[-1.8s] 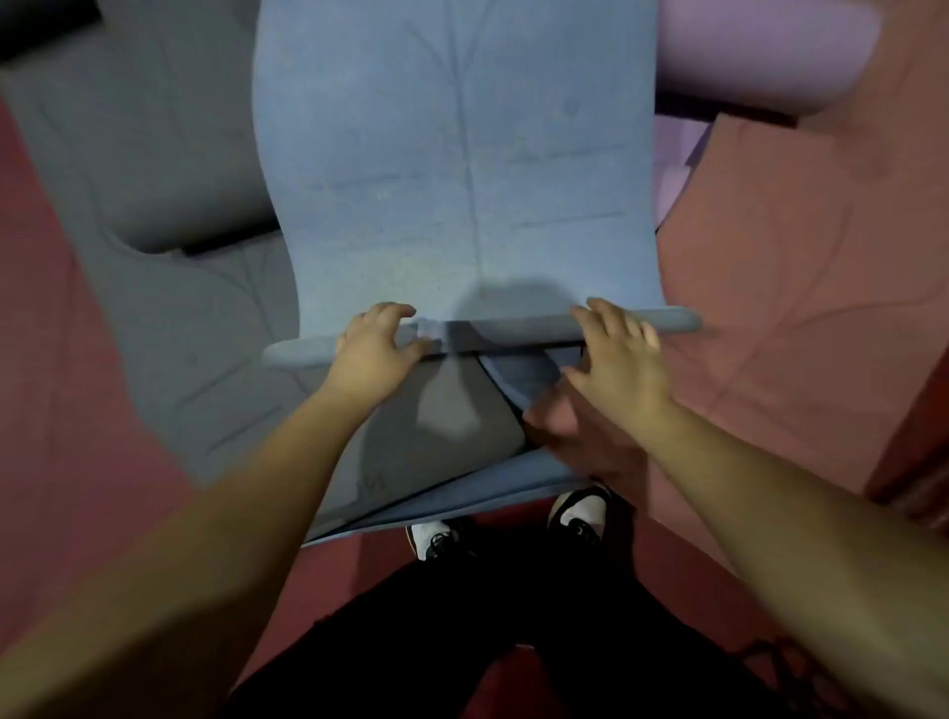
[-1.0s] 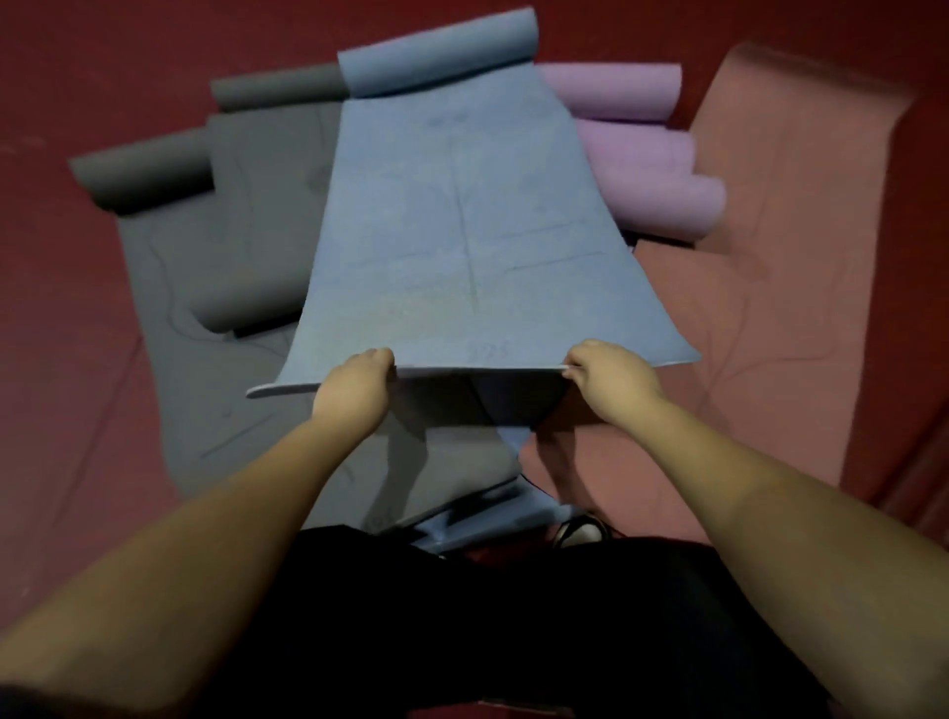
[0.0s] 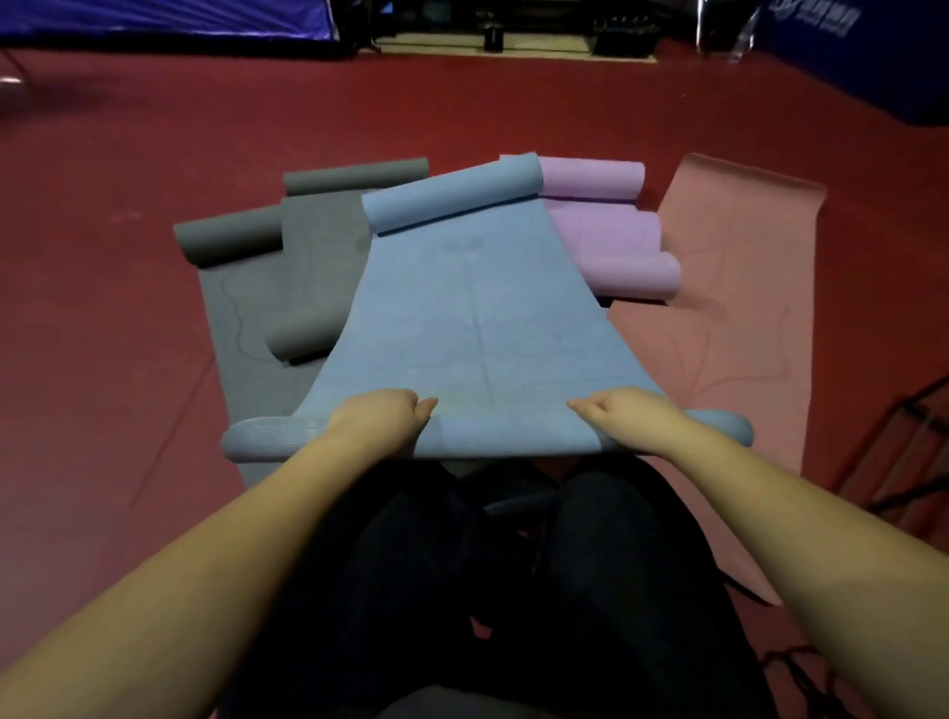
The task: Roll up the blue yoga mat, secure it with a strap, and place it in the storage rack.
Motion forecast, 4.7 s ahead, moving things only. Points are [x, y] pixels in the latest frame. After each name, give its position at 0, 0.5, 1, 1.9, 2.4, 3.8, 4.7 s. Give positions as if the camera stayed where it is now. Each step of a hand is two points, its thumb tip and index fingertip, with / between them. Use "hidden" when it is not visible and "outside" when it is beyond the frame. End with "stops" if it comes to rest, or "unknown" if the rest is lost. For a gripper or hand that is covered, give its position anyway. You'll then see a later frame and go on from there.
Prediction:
blue yoga mat: [477, 319] [480, 326] [481, 331] [476, 339] [474, 337] [475, 343] [475, 354]
left hand: [429, 394]/[403, 421] [436, 499]/[413, 467] [456, 449]/[429, 445] [423, 433]/[400, 463] [423, 433]/[405, 452] [402, 485]/[398, 467] [398, 493]/[405, 486]
right hand: [572, 401]/[585, 420] [561, 431]/[577, 446] [568, 449]/[601, 461] [554, 439]/[572, 449] [541, 431]/[580, 448] [583, 491]/[579, 474] [572, 495]/[572, 451]

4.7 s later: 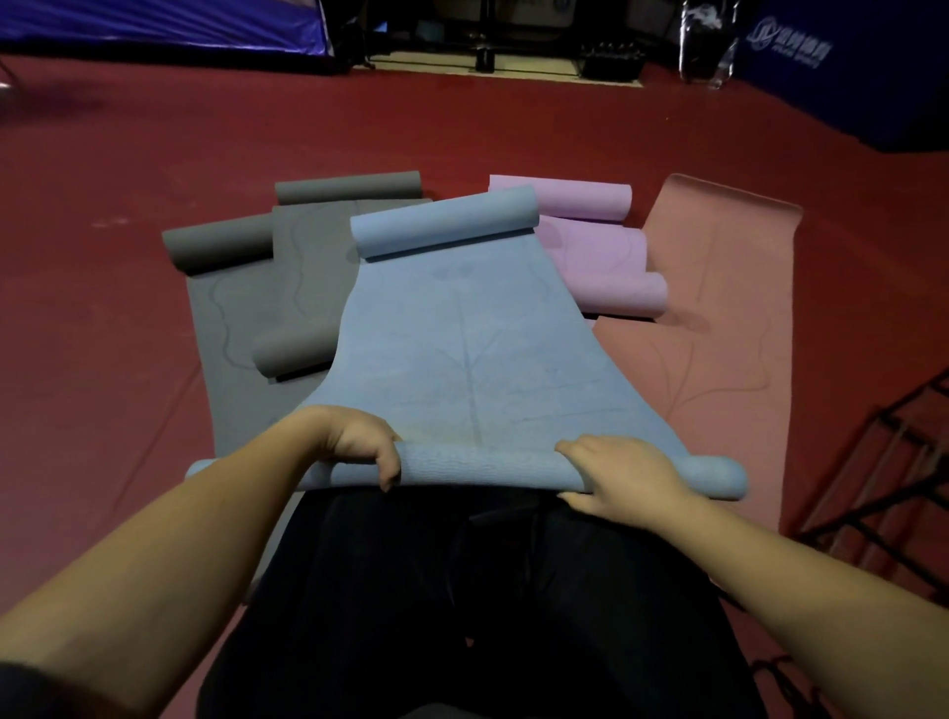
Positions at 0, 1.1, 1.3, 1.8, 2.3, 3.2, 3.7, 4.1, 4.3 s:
left hand: [388, 492]/[395, 486] [388, 490]/[384, 465] [389, 484]/[393, 468] [378, 492]/[379, 472] [396, 481]/[377, 463] [389, 473]/[378, 447] [388, 475]/[383, 451] [398, 483]/[388, 443] [396, 485]/[383, 443]
right hand: [560, 496]/[561, 453] [567, 489]/[558, 468] [567, 486]/[564, 443] [573, 498]/[566, 477] [564, 490]/[558, 430] [560, 487]/[552, 446] [577, 474]/[570, 438] [581, 489]/[567, 467] [572, 487]/[556, 463]

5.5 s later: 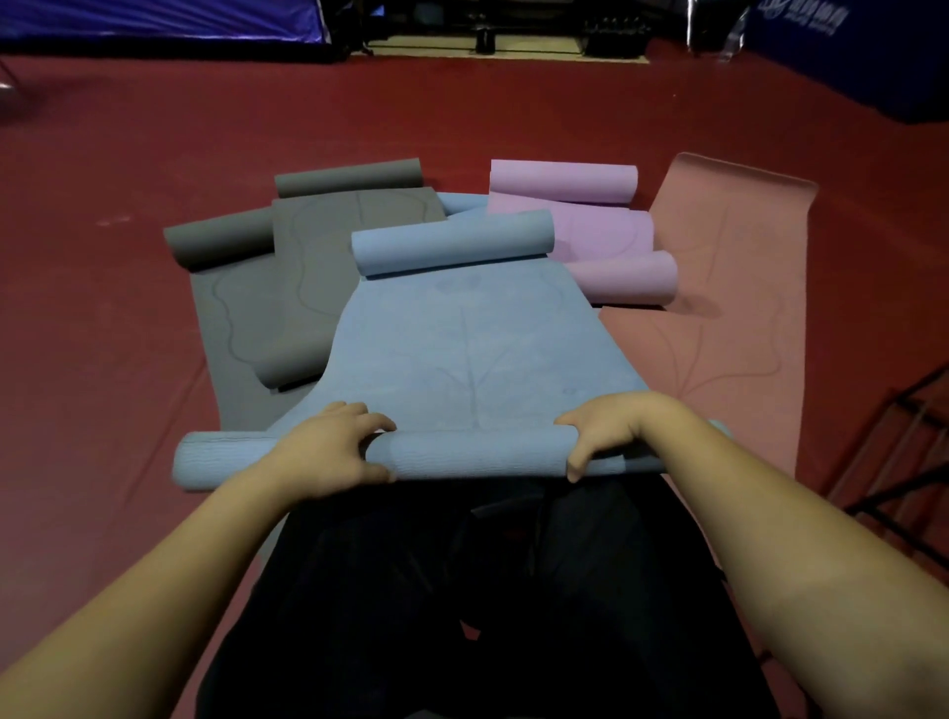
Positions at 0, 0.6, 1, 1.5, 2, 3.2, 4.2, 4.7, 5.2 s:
left hand: [399, 475]/[394, 428] [391, 470]/[389, 438] [405, 467]/[396, 424] [388, 470]/[386, 430] [392, 485]/[394, 457] [397, 461]/[396, 425] [398, 468]/[394, 423] [402, 465]/[403, 425] [407, 466]/[413, 417]
right hand: [569, 480]/[562, 455] [550, 474]/[546, 417] [550, 465]/[552, 423] [558, 473]/[564, 441] [555, 487]/[547, 419] [551, 467]/[543, 402] [554, 461]/[533, 429] [559, 461]/[541, 402] [563, 471]/[543, 431]

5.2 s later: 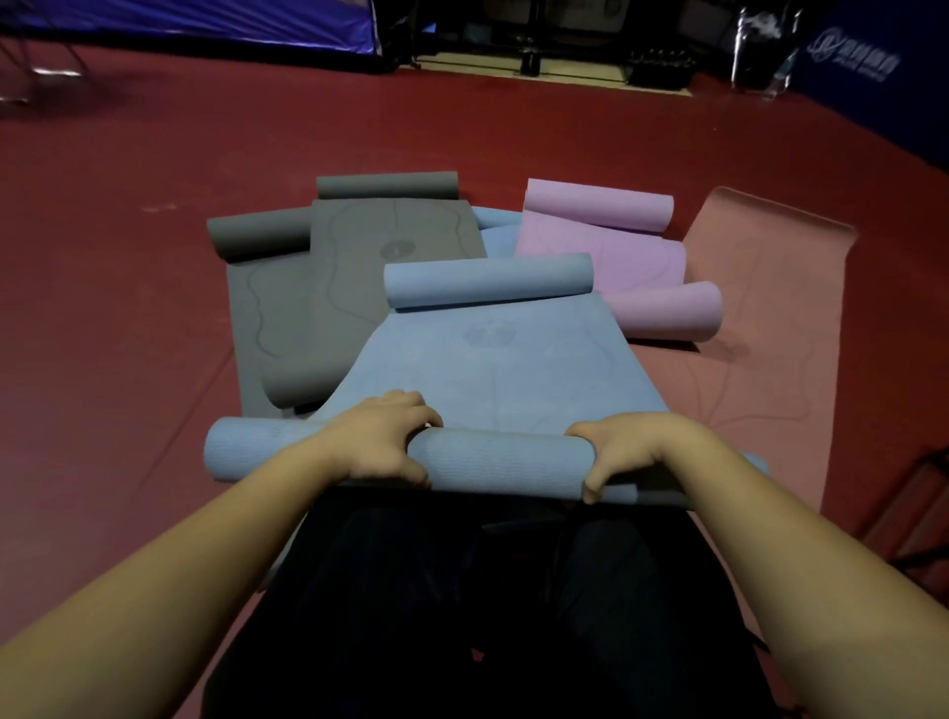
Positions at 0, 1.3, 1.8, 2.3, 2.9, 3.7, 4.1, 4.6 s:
blue yoga mat: [491, 393] [492, 406] [490, 401] [492, 398] [497, 417] [494, 406] stops
left hand: [432, 479]/[440, 430] [436, 491]/[438, 451] [416, 492]/[421, 434] [428, 473]/[432, 426] [423, 506]/[433, 460] [436, 485]/[438, 426] [441, 475]/[444, 427] [436, 474]/[436, 415]
right hand: [588, 501]/[569, 457] [581, 509]/[568, 462] [580, 493]/[562, 462] [561, 500]/[562, 419] [574, 520]/[562, 463] [556, 461]/[562, 433] [563, 423]/[580, 436] [564, 405]/[582, 429]

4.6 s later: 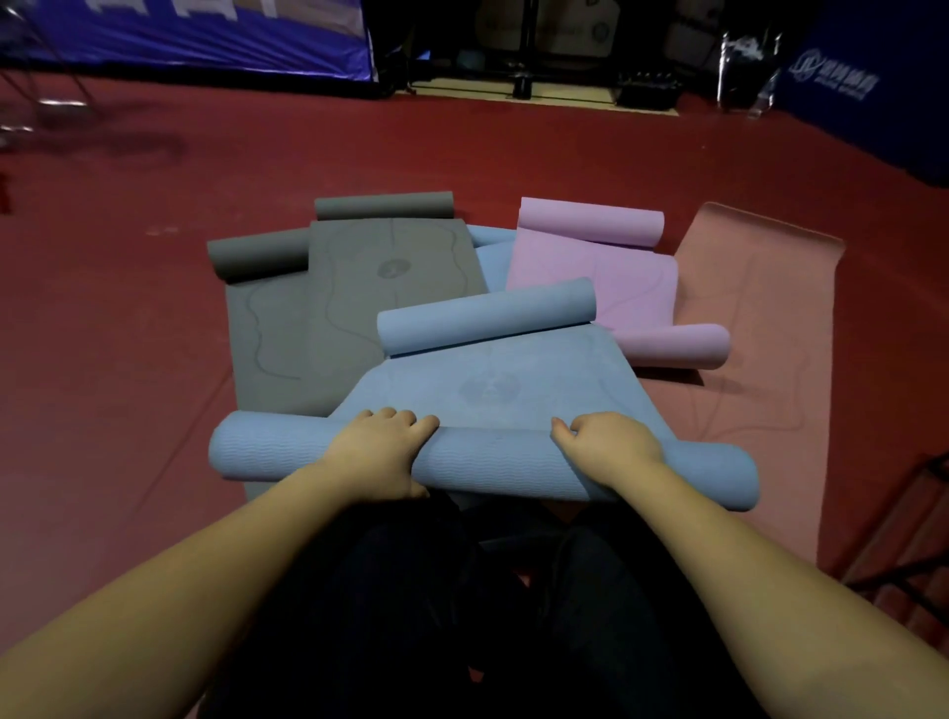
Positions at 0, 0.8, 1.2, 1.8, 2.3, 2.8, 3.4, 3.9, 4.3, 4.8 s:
blue yoga mat: [488, 414] [487, 422] [490, 422] [497, 432] [493, 431] [492, 425] [496, 426] [497, 439] [495, 434] [498, 430]
left hand: [431, 488]/[430, 429] [428, 486]/[439, 456] [433, 494]/[435, 427] [426, 500]/[441, 431] [424, 507]/[445, 448] [445, 488]/[446, 432] [424, 499]/[437, 428] [430, 512]/[442, 450] [435, 487]/[453, 449] [428, 528]/[431, 428]
right hand: [556, 417]/[576, 441] [538, 509]/[556, 438] [548, 510]/[549, 434] [580, 513]/[566, 447] [563, 517]/[558, 425] [561, 507]/[552, 429] [578, 505]/[559, 437] [579, 511]/[564, 433] [555, 513]/[557, 418] [558, 503]/[549, 429]

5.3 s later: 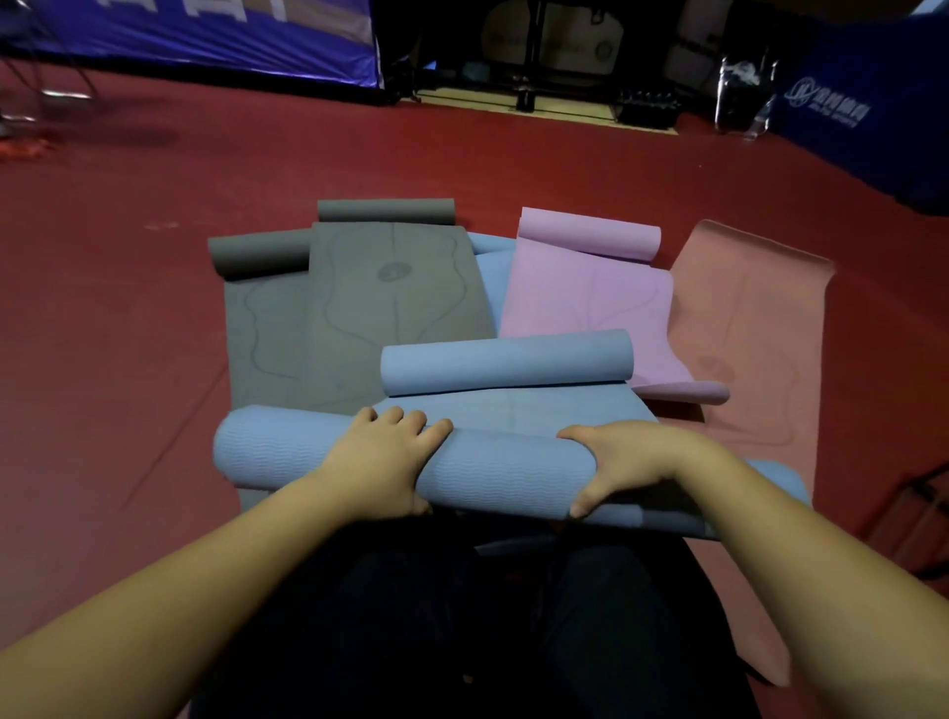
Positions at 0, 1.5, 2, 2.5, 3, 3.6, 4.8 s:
blue yoga mat: [507, 445] [509, 443] [513, 459] [509, 460] [508, 459] [515, 468] [507, 465]
left hand: [432, 503]/[444, 426] [438, 509]/[442, 424] [455, 521]/[459, 438] [448, 479]/[459, 446] [465, 470]/[460, 418] [452, 514]/[460, 418] [465, 494]/[458, 423]
right hand: [573, 513]/[557, 447] [560, 509]/[546, 438] [593, 526]/[566, 462] [568, 508]/[565, 423] [564, 514]/[559, 423] [589, 517]/[562, 441] [569, 512]/[555, 431]

